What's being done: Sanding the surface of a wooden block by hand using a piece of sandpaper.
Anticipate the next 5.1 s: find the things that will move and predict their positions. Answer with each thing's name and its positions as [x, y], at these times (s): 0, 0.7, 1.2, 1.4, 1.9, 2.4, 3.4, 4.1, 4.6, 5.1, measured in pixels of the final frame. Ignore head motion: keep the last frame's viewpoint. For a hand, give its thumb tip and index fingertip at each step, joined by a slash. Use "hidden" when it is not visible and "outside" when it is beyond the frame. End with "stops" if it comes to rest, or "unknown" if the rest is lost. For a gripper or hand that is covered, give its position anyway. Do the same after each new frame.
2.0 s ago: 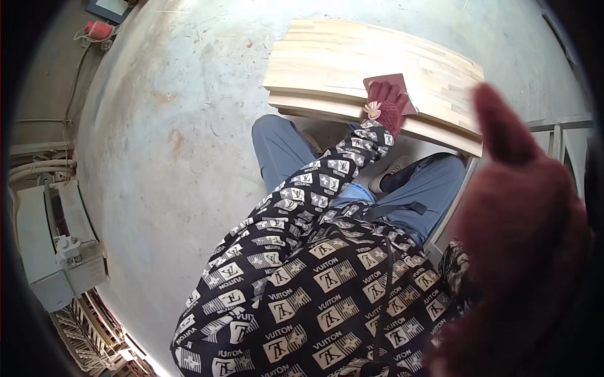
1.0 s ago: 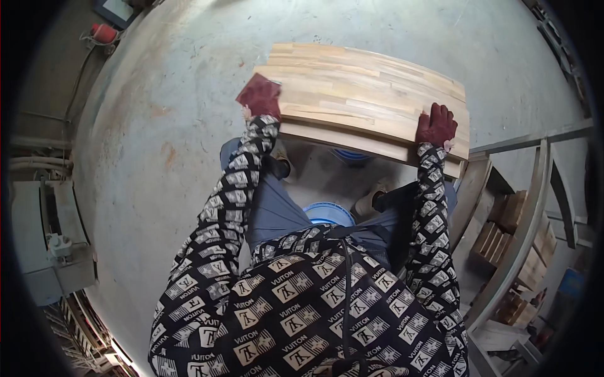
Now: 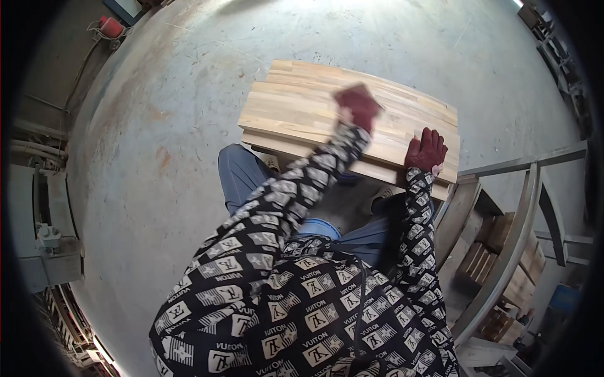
reddish-brown sandpaper sheet: [358, 102] [344, 102] [264, 94] [335, 103] [262, 92] [356, 115] [267, 116] [257, 113] [334, 130] [362, 137]
left hand: [365, 119]/[360, 110] [362, 124]/[357, 112] [284, 94]/[276, 88] [353, 119]/[347, 106] [285, 94]/[281, 86] [370, 131]/[369, 116] [288, 127]/[282, 111] [278, 120]/[275, 108] [343, 148]/[343, 131] [358, 147]/[359, 133]

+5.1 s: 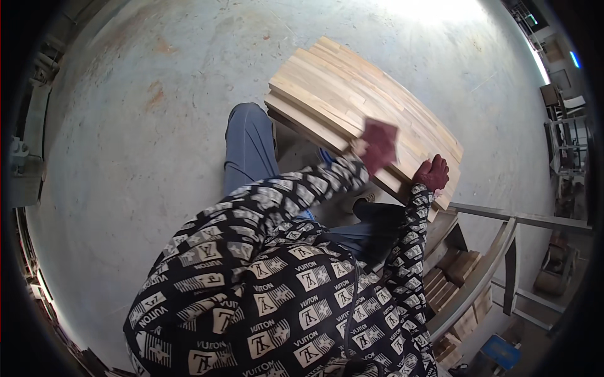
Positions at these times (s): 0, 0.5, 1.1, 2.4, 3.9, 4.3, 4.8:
reddish-brown sandpaper sheet: [379, 139] [285, 77] [279, 76] [411, 146] [396, 132] [417, 150] [346, 100]
left hand: [372, 147]/[379, 134] [302, 85]/[300, 79] [293, 84]/[294, 74] [419, 167]/[427, 150] [324, 90]/[311, 62] [316, 90]/[303, 64] [316, 89]/[306, 66]
right hand: [425, 150]/[431, 147] [430, 159]/[437, 155] [429, 159]/[437, 155] [419, 164]/[413, 150] [373, 137]/[385, 125] [404, 153]/[413, 141] [339, 113]/[346, 95]

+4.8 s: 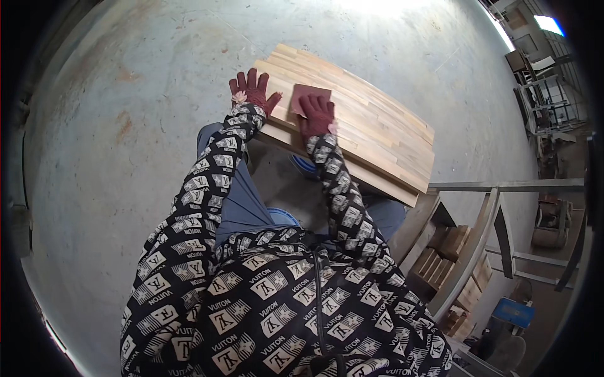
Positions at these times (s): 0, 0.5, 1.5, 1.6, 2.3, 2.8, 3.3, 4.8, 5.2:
reddish-brown sandpaper sheet: [311, 102] [363, 122] [321, 127] [370, 141] [347, 128] [344, 124] [413, 159] [413, 167] [328, 126]
right hand: [305, 116]/[310, 97] [348, 131]/[360, 120] [318, 146]/[320, 124] [356, 153]/[363, 136] [335, 142]/[345, 126] [329, 135]/[342, 122] [398, 155]/[407, 148] [403, 166]/[412, 163] [316, 140]/[328, 122]

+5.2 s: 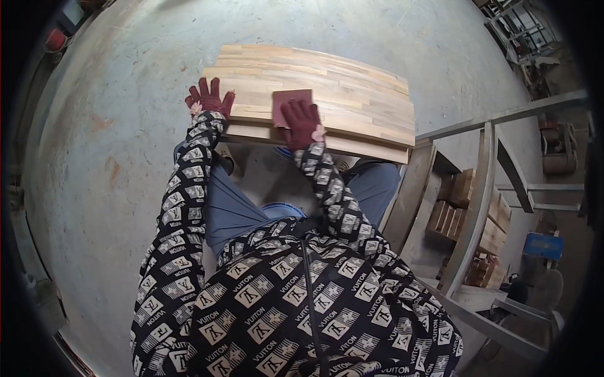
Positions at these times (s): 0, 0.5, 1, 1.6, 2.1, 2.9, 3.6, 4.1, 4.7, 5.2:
reddish-brown sandpaper sheet: [293, 108] [353, 104] [397, 120] [348, 102] [278, 92] [284, 112] [280, 111] [391, 114] [392, 122] [325, 109]
right hand: [285, 127]/[291, 104] [334, 113]/[351, 101] [377, 124]/[386, 112] [338, 116]/[344, 98] [271, 109]/[272, 90] [283, 130]/[284, 106] [279, 130]/[281, 107] [369, 113]/[380, 105] [373, 124]/[381, 115] [315, 125]/[317, 106]

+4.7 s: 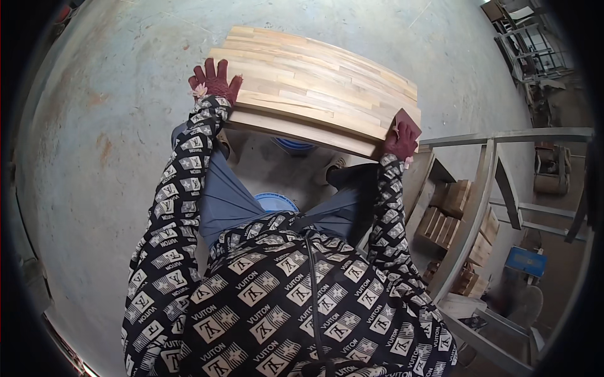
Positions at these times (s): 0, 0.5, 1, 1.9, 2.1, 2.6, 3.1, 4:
reddish-brown sandpaper sheet: [404, 127] [340, 104] [322, 100] [306, 100] [403, 118] [300, 83] [388, 95] [295, 101]
left hand: [237, 80]/[222, 61] [246, 76]/[232, 57] [239, 79]/[226, 61] [239, 77]/[226, 59] [249, 73]/[236, 54] [243, 77]/[229, 59] [245, 76]/[230, 57] [238, 79]/[225, 62]
right hand: [385, 126]/[394, 119] [327, 119]/[332, 100] [303, 114]/[315, 93] [298, 120]/[298, 96] [390, 124]/[399, 112] [288, 99]/[291, 80] [366, 94]/[379, 85] [285, 121]/[289, 97]

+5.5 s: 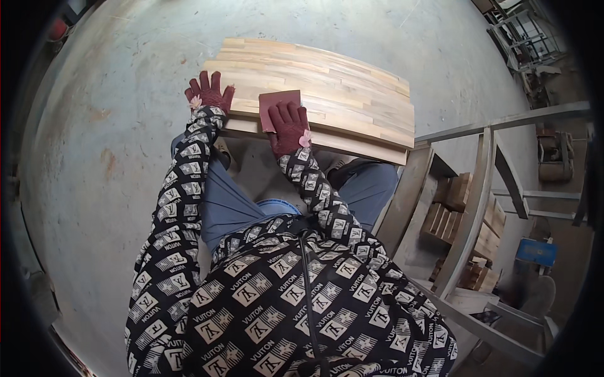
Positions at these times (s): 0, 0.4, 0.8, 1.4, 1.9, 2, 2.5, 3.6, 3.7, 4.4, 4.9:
reddish-brown sandpaper sheet: [280, 110] [397, 129] [279, 112] [296, 107] [402, 126] [375, 111] [387, 107] [358, 91] [286, 98] [327, 102] [300, 99]
left hand: [230, 89]/[215, 73] [229, 88]/[214, 72] [226, 90]/[213, 73] [236, 85]/[223, 69] [232, 87]/[218, 70] [234, 85]/[220, 69] [233, 88]/[219, 71] [233, 87]/[220, 70] [228, 90]/[215, 74] [235, 90]/[221, 73] [302, 125]/[310, 93]
right hand: [276, 131]/[277, 107] [381, 131]/[392, 122] [272, 136]/[270, 111] [300, 124]/[306, 105] [383, 128]/[393, 117] [353, 116]/[366, 105] [376, 113]/[380, 104] [338, 107]/[345, 93] [290, 113]/[293, 93] [313, 114]/[322, 99] [332, 93]/[331, 87]

